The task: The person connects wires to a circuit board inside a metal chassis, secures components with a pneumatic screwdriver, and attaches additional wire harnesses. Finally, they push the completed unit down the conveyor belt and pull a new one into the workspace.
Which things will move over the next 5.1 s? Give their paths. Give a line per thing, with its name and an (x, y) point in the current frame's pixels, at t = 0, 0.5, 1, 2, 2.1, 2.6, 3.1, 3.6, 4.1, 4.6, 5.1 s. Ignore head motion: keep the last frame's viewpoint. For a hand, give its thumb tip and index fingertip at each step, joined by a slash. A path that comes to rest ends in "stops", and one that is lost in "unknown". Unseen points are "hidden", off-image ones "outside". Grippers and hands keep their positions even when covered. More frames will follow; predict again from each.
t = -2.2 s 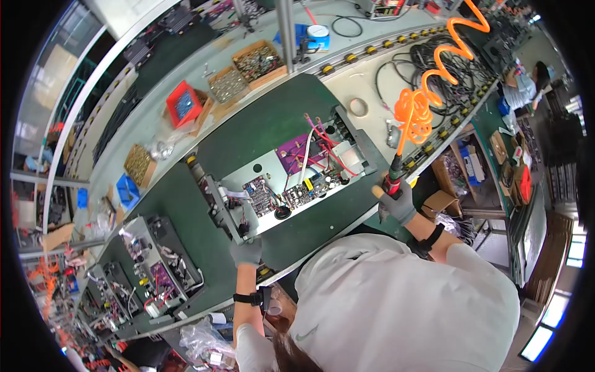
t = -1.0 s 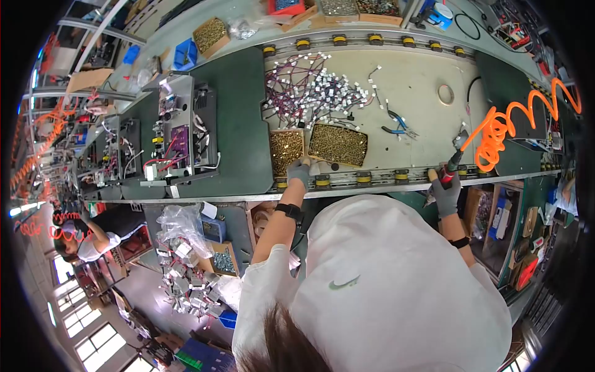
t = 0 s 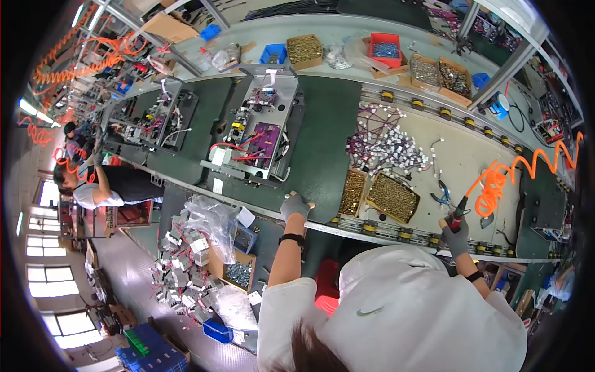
red and black pneumatic screwdriver: (457, 217) (459, 220) (471, 252) (463, 264) (464, 264) (460, 259) (459, 271) (460, 269) (470, 269) (464, 274) (458, 272)
metal chassis with circuit boards: (258, 126) (342, 138) (436, 164) (444, 170) stops
green conveyor pallet: (286, 144) (342, 155) (403, 168) (408, 173) stops
wire harness with black ring and white plugs: hidden hidden hidden hidden hidden hidden hidden hidden (305, 156) (367, 163) (377, 166)
left hand: (313, 205)/(295, 198) (372, 233)/(364, 219) (363, 213)/(367, 204) (300, 165)/(296, 158) (296, 162)/(293, 155) (277, 157)/(279, 152) (308, 169)/(298, 159) (278, 142)/(280, 146) (304, 146)/(312, 151) (358, 159)/(363, 168) (367, 161)/(371, 174)
right hand: (442, 222)/(449, 214) (445, 228)/(453, 219) (460, 254)/(468, 249) (451, 263)/(460, 257) (451, 264)/(460, 257) (447, 260)/(456, 254) (446, 270)/(456, 265) (448, 267)/(457, 263) (462, 267)/(472, 265) (456, 271)/(463, 266) (451, 269)/(458, 264)

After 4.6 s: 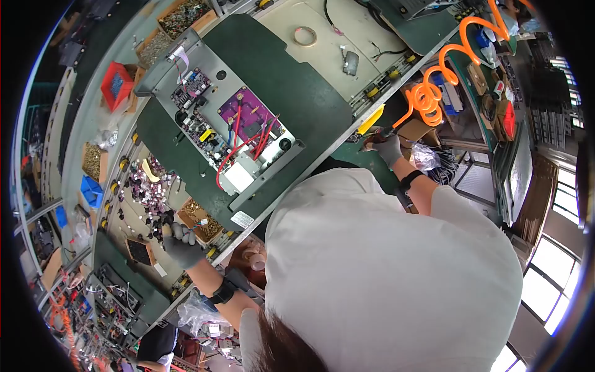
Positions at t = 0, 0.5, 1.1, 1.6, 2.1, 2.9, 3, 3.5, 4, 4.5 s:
red and black pneumatic screwdriver: (380, 137) (372, 141) (362, 146) hidden hidden hidden hidden hidden hidden hidden
wire harness with black ring and white plugs: (168, 219) (170, 217) (180, 210) (173, 194) (175, 209) (179, 206) (179, 206) (180, 206) (180, 197) (181, 204)
white ribbon cable: (181, 58) (181, 58) (181, 58) (181, 58) (184, 57) (199, 55) (197, 55) (196, 51) (193, 53) (198, 52)
left hand: (161, 227)/(170, 226) (162, 227)/(174, 229) (169, 216)/(175, 209) (164, 202)/(172, 192) (168, 217)/(173, 209) (173, 216)/(177, 207) (173, 214)/(177, 207) (173, 215)/(178, 209) (174, 204)/(180, 197) (175, 211)/(179, 205)
right hand: (368, 144)/(371, 131) (362, 147)/(364, 134) (354, 158)/(355, 160) (210, 76)/(213, 66) (186, 59)/(187, 63) (220, 65)/(215, 60) (210, 71)/(207, 66) (195, 72)/(195, 66) (192, 73)/(192, 69) (188, 67)/(203, 66)

